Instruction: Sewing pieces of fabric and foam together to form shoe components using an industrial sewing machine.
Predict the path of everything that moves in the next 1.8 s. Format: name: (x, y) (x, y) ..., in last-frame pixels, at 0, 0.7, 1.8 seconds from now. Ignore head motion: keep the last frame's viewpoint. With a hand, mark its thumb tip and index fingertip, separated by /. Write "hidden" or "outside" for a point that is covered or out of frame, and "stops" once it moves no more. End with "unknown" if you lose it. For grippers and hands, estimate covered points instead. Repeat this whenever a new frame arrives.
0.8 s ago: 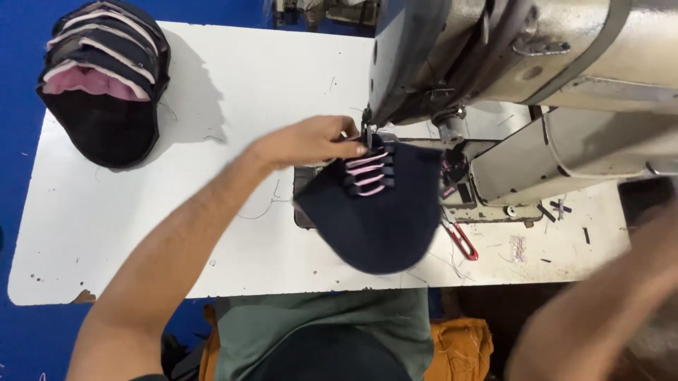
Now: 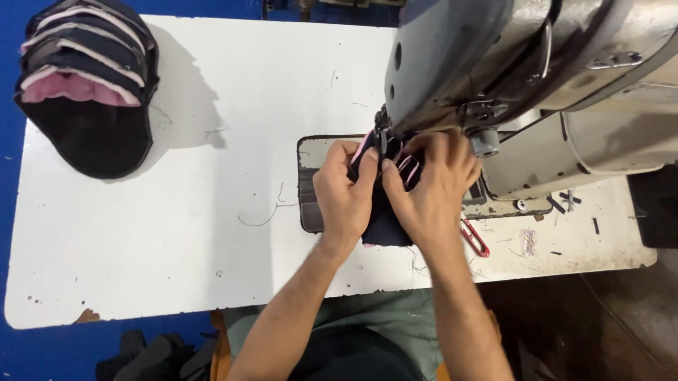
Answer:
navy shoe upper with pink laces: (388, 197) (402, 186) (407, 181)
left hand: (372, 149)/(368, 156) (371, 156)/(364, 161) (387, 160)/(375, 158)
right hand: (388, 169)/(418, 147) (395, 151)/(406, 127) (401, 148)/(409, 120)

